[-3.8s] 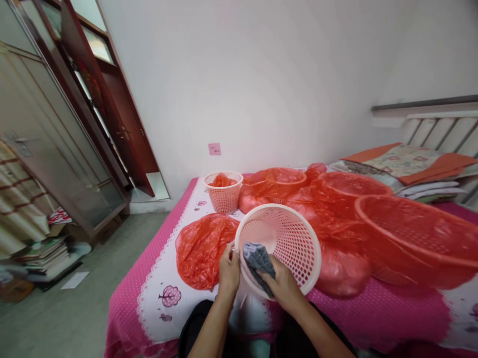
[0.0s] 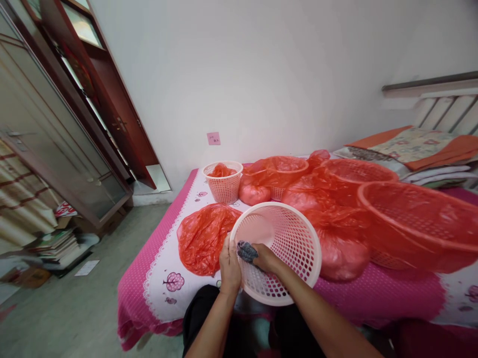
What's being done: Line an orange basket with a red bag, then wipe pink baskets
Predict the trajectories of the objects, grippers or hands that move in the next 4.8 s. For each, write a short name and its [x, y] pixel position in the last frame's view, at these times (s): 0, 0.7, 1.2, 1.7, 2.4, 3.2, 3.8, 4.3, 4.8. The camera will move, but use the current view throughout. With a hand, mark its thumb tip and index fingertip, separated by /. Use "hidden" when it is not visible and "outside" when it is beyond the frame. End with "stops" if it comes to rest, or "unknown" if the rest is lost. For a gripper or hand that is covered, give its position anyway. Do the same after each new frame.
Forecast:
pink perforated plastic basket: [275, 252] [275, 250] [275, 250] [274, 247] [274, 246] [273, 243] [273, 237] [272, 241] [276, 244]
grey-blue cleaning cloth: [249, 254] [251, 257] [252, 265] [253, 268] [249, 271] [251, 273] [248, 259] [274, 253] [286, 250]
left hand: [232, 240]/[235, 232] [232, 237]/[237, 233] [233, 236]/[240, 234] [232, 234]/[239, 232] [233, 234]/[238, 231] [234, 234]/[235, 227] [249, 265]/[245, 252] [237, 253]/[235, 244] [235, 233]/[238, 231]
right hand: [254, 260]/[246, 257] [256, 268]/[248, 262] [262, 277]/[253, 273] [266, 281]/[255, 275] [263, 285]/[250, 275] [265, 293]/[255, 275] [259, 277]/[250, 264] [274, 253]/[272, 244] [283, 254]/[285, 245]

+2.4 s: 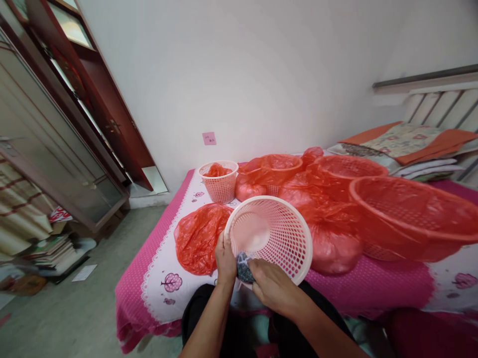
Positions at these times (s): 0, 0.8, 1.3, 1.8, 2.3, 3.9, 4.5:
pink perforated plastic basket: [268, 243] [268, 241] [268, 234] [267, 238] [270, 241] [280, 256] [279, 256]
grey-blue cleaning cloth: [245, 268] [248, 270] [244, 257] [269, 250] [280, 246] [248, 241] [248, 247]
left hand: [228, 233]/[233, 230] [229, 232]/[230, 226] [244, 262]/[241, 250] [232, 252]/[231, 243] [229, 231]/[234, 230] [236, 247]/[235, 232] [236, 247]/[235, 232]
right hand: [258, 282]/[246, 272] [261, 289]/[251, 273] [254, 274]/[246, 262] [268, 250]/[266, 242] [277, 250]/[279, 241] [252, 245]/[250, 240] [254, 258]/[251, 248]

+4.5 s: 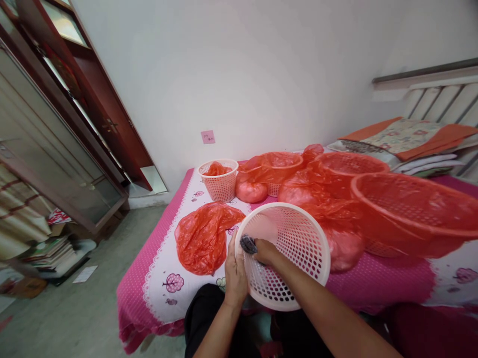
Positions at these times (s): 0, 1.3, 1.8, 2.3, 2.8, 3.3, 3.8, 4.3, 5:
grey-blue cleaning cloth: [249, 246] [248, 247] [249, 249] [249, 252] [250, 255] [251, 260] [251, 265] [251, 269] [257, 277]
right hand: [256, 257]/[252, 247] [248, 250]/[244, 249] unknown

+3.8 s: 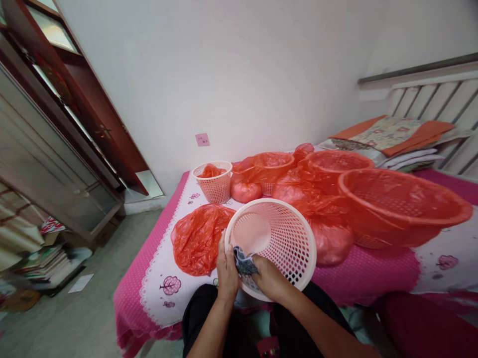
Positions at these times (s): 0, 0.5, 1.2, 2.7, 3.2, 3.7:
grey-blue cleaning cloth: [245, 264] [245, 267] [250, 273] [268, 261] [261, 280] [261, 277]
left hand: [229, 243]/[228, 230] [229, 243]/[227, 230] [229, 244]/[227, 231] [228, 243]/[227, 232] [228, 243]/[229, 233] [238, 252]/[235, 243]
right hand: [255, 275]/[244, 270] [255, 280]/[244, 277] [253, 279]/[242, 272] [279, 271]/[266, 265] [270, 291]/[263, 284] [267, 284]/[261, 279]

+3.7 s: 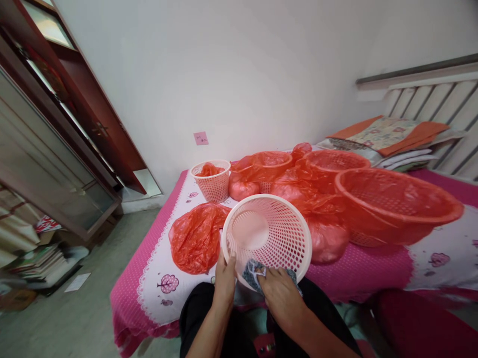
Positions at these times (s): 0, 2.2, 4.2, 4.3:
grey-blue cleaning cloth: [258, 274] hidden [247, 250] [247, 250]
left hand: [235, 249]/[232, 242] [249, 272]/[244, 271] [248, 273]/[244, 267] [248, 273]/[244, 267]

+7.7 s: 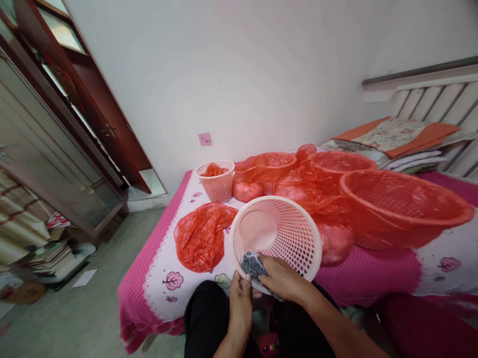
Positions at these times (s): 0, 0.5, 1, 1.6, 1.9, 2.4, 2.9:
pink perforated plastic basket: [276, 245] [275, 245] [270, 243] [269, 236] [264, 231] [266, 233] [269, 236]
grey-blue cleaning cloth: [254, 266] [261, 273] [278, 251] [272, 269] [265, 264] [256, 264] [283, 256]
left hand: [252, 271]/[251, 273] [250, 271]/[248, 270] [251, 270]/[248, 270] [245, 257]/[241, 263] [243, 251]/[237, 260] [255, 266]/[255, 266] [248, 262]/[244, 262]
right hand: [264, 276]/[254, 270] [258, 275]/[251, 268] [279, 242]/[274, 238] [281, 278]/[271, 269] [272, 273]/[264, 264] [260, 273]/[256, 268] [281, 250]/[278, 247]

